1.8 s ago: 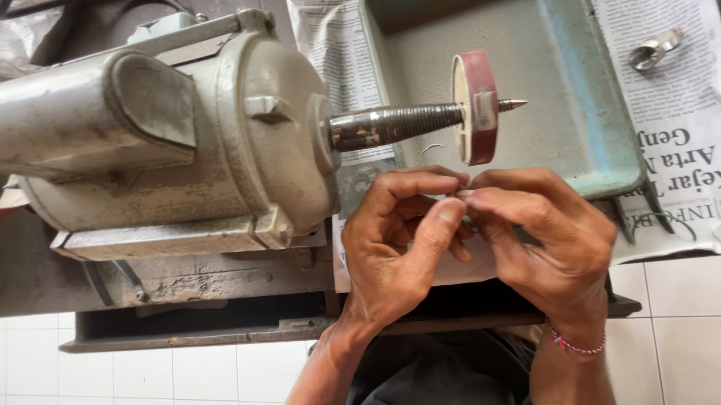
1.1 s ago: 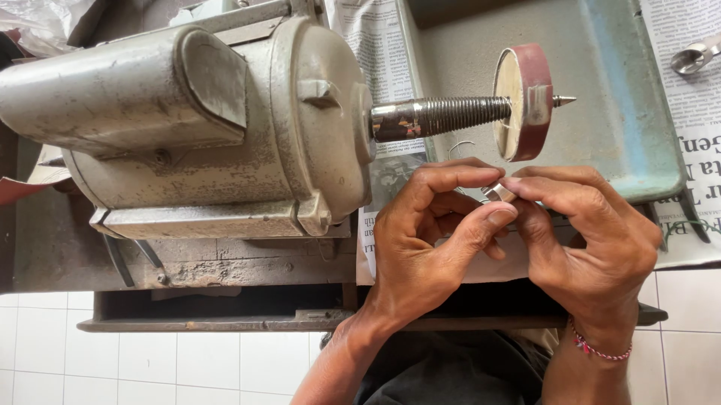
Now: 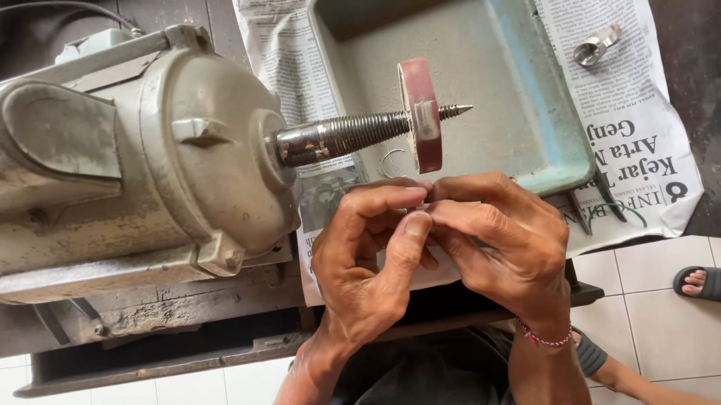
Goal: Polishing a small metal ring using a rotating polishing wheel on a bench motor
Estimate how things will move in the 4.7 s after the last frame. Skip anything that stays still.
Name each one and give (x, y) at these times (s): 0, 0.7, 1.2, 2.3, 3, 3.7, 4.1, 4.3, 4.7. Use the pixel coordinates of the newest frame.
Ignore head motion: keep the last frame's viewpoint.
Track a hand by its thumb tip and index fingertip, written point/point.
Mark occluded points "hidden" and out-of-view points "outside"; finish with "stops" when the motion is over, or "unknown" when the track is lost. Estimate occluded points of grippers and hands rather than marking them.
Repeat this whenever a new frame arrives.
silver signet ring: (424, 207) (428, 195) (422, 179) (423, 177) (423, 179) (425, 175) stops
left hand: (417, 218)/(417, 198) (427, 217)/(416, 177) (423, 196)/(414, 160) (409, 193)/(418, 168) (411, 192)/(413, 163) (412, 191)/(413, 161) (415, 192)/(417, 163) stops
right hand: (425, 218)/(428, 212) (445, 196)/(443, 196) (450, 170)/(436, 177) (438, 173)/(444, 180) (441, 175)/(442, 180) (440, 175)/(443, 177) (446, 171)/(445, 175) stops

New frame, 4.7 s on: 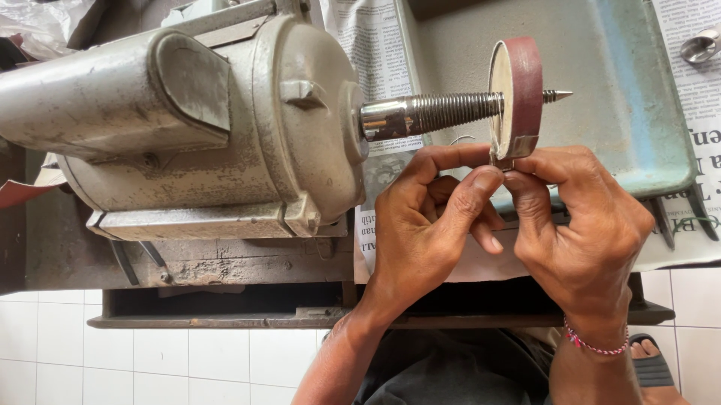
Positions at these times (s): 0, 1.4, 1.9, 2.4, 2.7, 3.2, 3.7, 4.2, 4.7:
silver signet ring: (502, 161) (502, 161) (502, 163) (500, 171) (497, 173) (493, 175) (492, 176) (492, 172) (492, 166)
left hand: (493, 173)/(495, 154) (492, 174)/(490, 159) (489, 176)/(492, 162) (499, 194)/(489, 155) (495, 192)/(488, 158) (493, 193)/(486, 156) (494, 195)/(485, 160) (492, 191)/(483, 160) (493, 185)/(481, 152)
right hand: (520, 163)/(523, 167) (519, 167)/(521, 170) (518, 168)/(522, 170) (522, 173)/(515, 171) (525, 175)/(515, 177) (524, 180)/(513, 180) (522, 179)/(513, 177) (521, 176)/(511, 176) (516, 169)/(513, 169)

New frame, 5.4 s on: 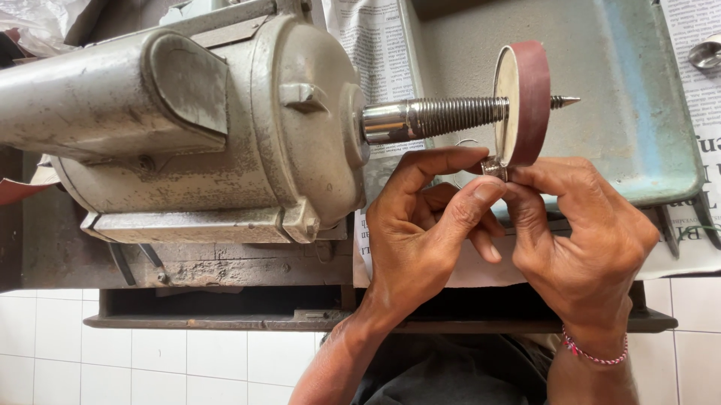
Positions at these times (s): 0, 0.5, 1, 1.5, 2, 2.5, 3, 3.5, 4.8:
left hand: (491, 186)/(483, 155) (490, 182)/(483, 158) (491, 183)/(486, 158) (497, 199)/(486, 164) (498, 203)/(484, 166) (496, 199)/(481, 165) (495, 193)/(485, 160) (489, 186)/(481, 158) (489, 183)/(487, 155)
right hand: (520, 169)/(520, 174) (514, 170)/(520, 172) (518, 171)/(522, 173) (521, 182)/(513, 177) (522, 185)/(514, 181) (521, 178)/(512, 176) (521, 170)/(517, 174) (518, 170)/(517, 174) (515, 172)/(518, 175)

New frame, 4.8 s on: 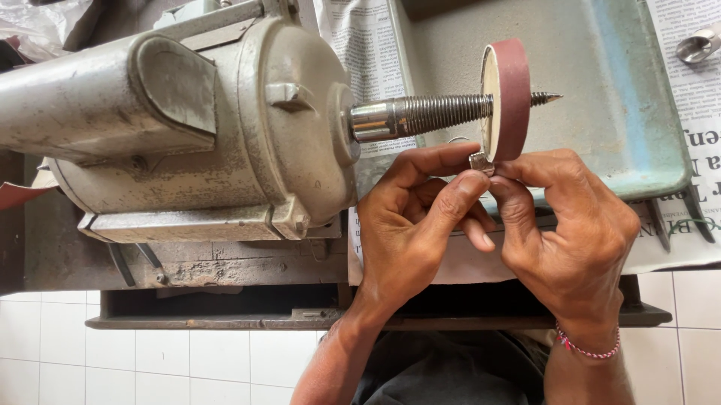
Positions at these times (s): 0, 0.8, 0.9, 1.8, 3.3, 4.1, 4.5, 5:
silver signet ring: (482, 164) (483, 165) (481, 164) (481, 163) (484, 172) (467, 172) (475, 172) (474, 179)
left hand: (477, 179)/(475, 152) (476, 181)/(475, 152) (478, 180)/(475, 151) (479, 177)/(474, 154) (473, 188)/(464, 167) (474, 186)/(472, 153) (468, 188)/(461, 151) (463, 188)/(467, 153)
right hand: (504, 169)/(507, 171) (498, 172)/(500, 175) (497, 169)/(499, 171) (498, 168)/(504, 170) (512, 173)/(508, 167) (511, 177)/(492, 171) (499, 174)/(495, 171) (486, 185)/(490, 166)

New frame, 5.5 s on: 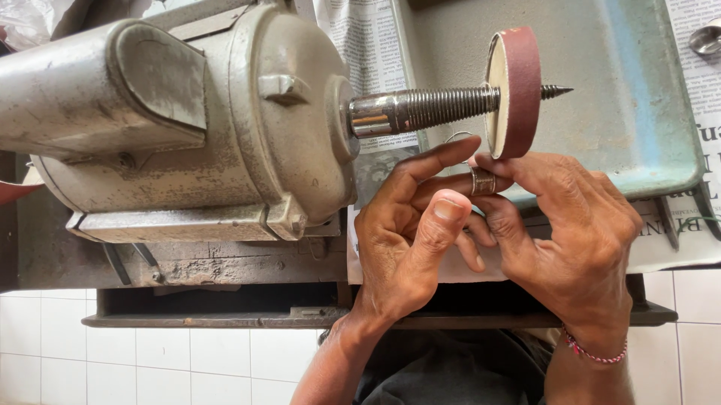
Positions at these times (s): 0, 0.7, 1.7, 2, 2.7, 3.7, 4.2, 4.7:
silver signet ring: (483, 182) (481, 176) (485, 183) (487, 182) (483, 179) (486, 165) (485, 162) (483, 157)
left hand: (458, 200)/(468, 144) (474, 190)/(468, 177) (481, 204)/(467, 172) (484, 206)/(473, 169) (480, 197)/(473, 168) (480, 182)/(472, 152) (477, 178)/(473, 152) (476, 171)/(472, 148)
right hand: (486, 183)/(489, 160) (494, 177)/(492, 169) (503, 182)/(500, 181) (504, 181)/(504, 182) (507, 180)/(502, 180) (507, 164)/(507, 168) stops

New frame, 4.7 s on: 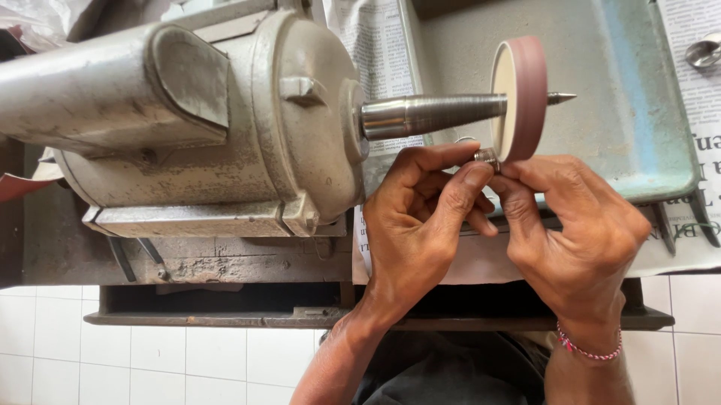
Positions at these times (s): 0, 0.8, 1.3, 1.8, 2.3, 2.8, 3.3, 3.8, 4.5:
silver signet ring: (488, 160) (492, 188) (490, 189) (495, 194) (511, 191) (512, 196) (513, 197) (512, 202) (518, 200)
left hand: (482, 173)/(477, 151) (499, 210)/(479, 173) (486, 207)/(480, 176) (493, 210)/(485, 177) (486, 201)/(498, 175) (484, 201)/(504, 183) (482, 196)/(500, 185) (488, 211)/(503, 190) (498, 213)/(500, 198)
right hand: (516, 166)/(507, 170) (505, 184)/(509, 191) (516, 198)/(522, 190) (509, 200)/(512, 188) (514, 202)/(525, 174) (508, 210)/(537, 188) (509, 203)/(540, 189) (509, 211)/(535, 191) (519, 196)/(540, 183)

